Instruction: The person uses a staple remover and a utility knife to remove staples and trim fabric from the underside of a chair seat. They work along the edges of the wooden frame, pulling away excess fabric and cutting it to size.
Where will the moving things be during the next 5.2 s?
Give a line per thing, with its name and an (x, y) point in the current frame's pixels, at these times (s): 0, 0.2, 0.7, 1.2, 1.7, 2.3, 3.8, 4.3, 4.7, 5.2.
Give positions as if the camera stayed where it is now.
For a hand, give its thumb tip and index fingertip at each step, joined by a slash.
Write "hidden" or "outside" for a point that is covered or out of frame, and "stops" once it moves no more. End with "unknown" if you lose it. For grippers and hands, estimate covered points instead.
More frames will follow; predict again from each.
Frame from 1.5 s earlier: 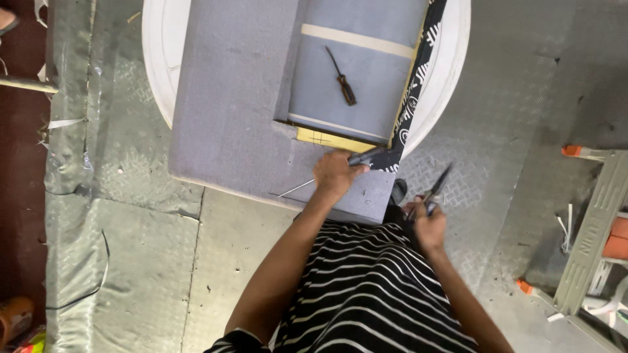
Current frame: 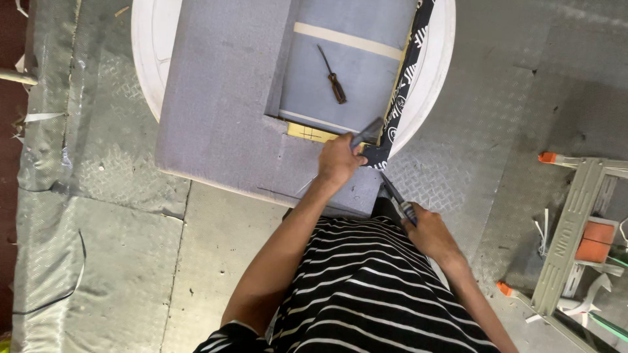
long screwdriver with dark gray handle: (355, 141) (365, 144) (350, 144) (380, 137) (438, 194) (432, 191) (428, 190) (423, 179) (423, 176) (446, 172)
blue-handled needle-nose pliers: (403, 204) (411, 214) (409, 215) (420, 222) (444, 233) (438, 231) (451, 220) (498, 225) (485, 240) (531, 218)
left hand: (366, 161)/(354, 153) (367, 151)/(363, 143) (359, 165)/(350, 156) (395, 146)/(385, 143) (453, 189)/(436, 191) (447, 186)/(428, 190) (431, 187)/(433, 185) (434, 172)/(422, 176) (433, 171)/(423, 173) (440, 178)/(436, 179)
right hand: (404, 223)/(406, 212) (409, 227)/(412, 213) (409, 230)/(411, 215) (416, 237)/(420, 224) (437, 246)/(442, 236) (431, 244)/(435, 235) (439, 232)/(443, 224) (467, 245)/(516, 205) (467, 239)/(519, 211) (491, 239)/(550, 207)

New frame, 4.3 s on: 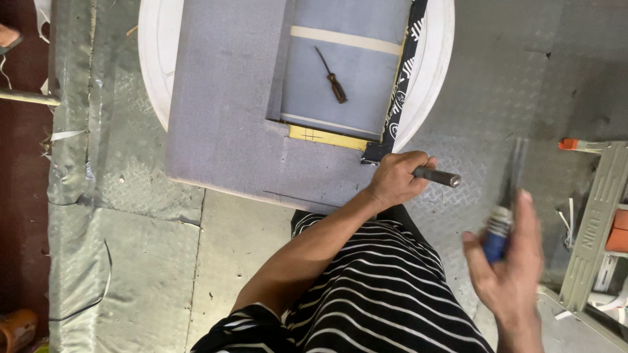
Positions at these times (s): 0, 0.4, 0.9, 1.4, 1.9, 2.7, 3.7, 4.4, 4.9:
long screwdriver with dark gray handle: (424, 173) (424, 169) (452, 164) (455, 158) (347, 139) (349, 142) (352, 146) stops
blue-handled needle-nose pliers: (502, 216) (488, 232) (539, 207) (515, 234) (399, 193) (389, 187) (395, 190) (411, 203) (395, 197)
left hand: (435, 164)/(423, 169) (434, 164)/(424, 167) (445, 171)/(441, 172) (450, 165)/(443, 165) (358, 160)/(345, 155) (361, 159)/(348, 155) (359, 159)/(350, 154) (371, 164)/(354, 154) (372, 165)/(354, 154)
right hand: (472, 238)/(521, 194) (470, 231)/(522, 200) (498, 230)/(559, 195) (488, 255)/(506, 223) (399, 214)/(400, 187) (390, 205)/(390, 179) (397, 197)/(397, 177) (405, 222)/(406, 199) (391, 215)/(396, 192)

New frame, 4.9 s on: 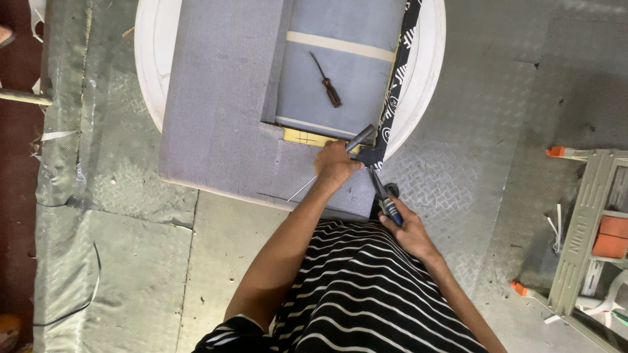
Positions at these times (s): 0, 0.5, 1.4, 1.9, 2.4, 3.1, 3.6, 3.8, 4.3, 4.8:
blue-handled needle-nose pliers: (386, 200) (385, 204) (383, 202) (383, 203) (416, 211) (386, 202) (384, 204) (412, 200) (391, 203) (388, 203)
right hand: (382, 218)/(386, 195) (380, 224)/(381, 199) (377, 219)/(382, 198) (379, 212)/(386, 199) (407, 223)/(407, 216) (377, 218)/(376, 209) (377, 214)/(376, 210) (396, 202)/(397, 200) (383, 223)/(380, 211) (381, 221)/(380, 209)

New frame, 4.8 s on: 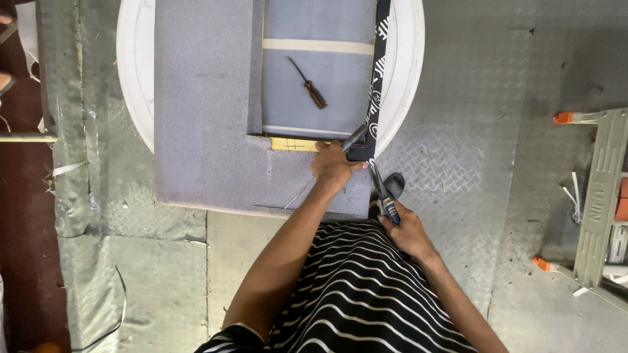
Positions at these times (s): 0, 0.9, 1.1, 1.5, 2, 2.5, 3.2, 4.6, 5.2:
blue-handled needle-nose pliers: (386, 199) (386, 199) (385, 199) (384, 196) (409, 196) (382, 179) (419, 197) (410, 180) (468, 177)
left hand: (368, 166)/(340, 154) (370, 167)/(341, 156) (368, 168)/(340, 155) (367, 168)/(339, 154) (360, 147)/(339, 153) (358, 149)/(339, 152) (364, 148)/(341, 148) (365, 152)/(338, 149) (356, 154)/(345, 147)
right hand: (381, 218)/(379, 206) (382, 218)/(381, 205) (380, 214)/(382, 201) (380, 202)/(386, 198) (400, 213)/(400, 213) (381, 193)/(383, 179) (409, 200)/(408, 204) (391, 178)/(394, 172) (450, 268)/(447, 272)

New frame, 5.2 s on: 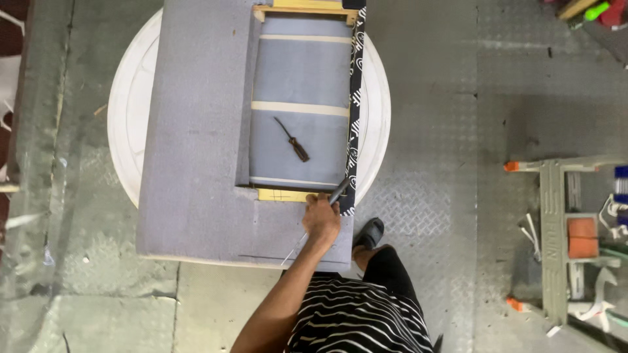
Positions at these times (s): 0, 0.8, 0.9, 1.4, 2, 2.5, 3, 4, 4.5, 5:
long screwdriver with dark gray handle: (331, 201) (448, 189) (467, 182) (394, 90) (397, 31) outside (377, 24) (317, 96) (306, 44) (349, 51)
blue-handled needle-nose pliers: (437, 222) (508, 216) (500, 208) (494, 136) (491, 18) outside outside outside outside outside
left hand: (338, 202)/(327, 197) (480, 199)/(458, 188) (498, 191)/(479, 185) (420, 86)/(406, 100) (406, 29)/(397, 27) outside (376, 13)/(377, 29) (321, 97)/(316, 96) (314, 42)/(305, 43) (333, 49)/(355, 37)
right hand: (431, 311)/(429, 316) (509, 233)/(495, 216) (507, 227)/(488, 208) (502, 153)/(491, 148) (487, 28)/(478, 22) outside outside outside outside outside

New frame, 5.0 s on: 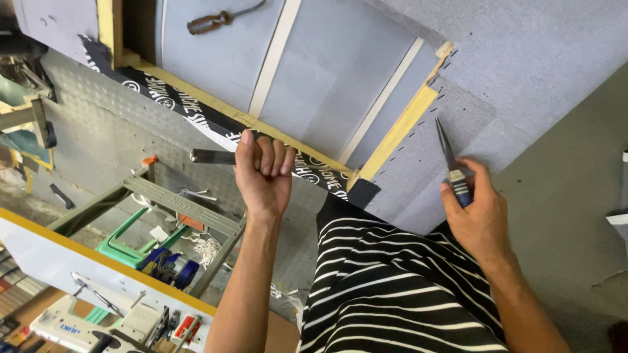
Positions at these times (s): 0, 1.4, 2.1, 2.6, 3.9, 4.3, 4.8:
long screwdriver with dark gray handle: (230, 158) (306, 156) (389, 139) (391, 153) (377, 259) (349, 260) (309, 209)
blue-handled needle-nose pliers: (455, 175) (460, 173) (578, 134) (484, 154) (529, 158) (498, 154) (470, 148)
left hand: (250, 138)/(257, 172) (330, 134)/(326, 167) (405, 145)/(404, 150) (405, 159)/(405, 158) (386, 267)/(375, 260) (366, 240)/(349, 256) (333, 176)/(323, 203)
right hand: (442, 186)/(459, 163) (452, 188)/(459, 164) (509, 167)/(561, 76) (477, 170)/(478, 104) (513, 196)/(537, 131) (486, 189)/(499, 126) (466, 188)/(468, 128)

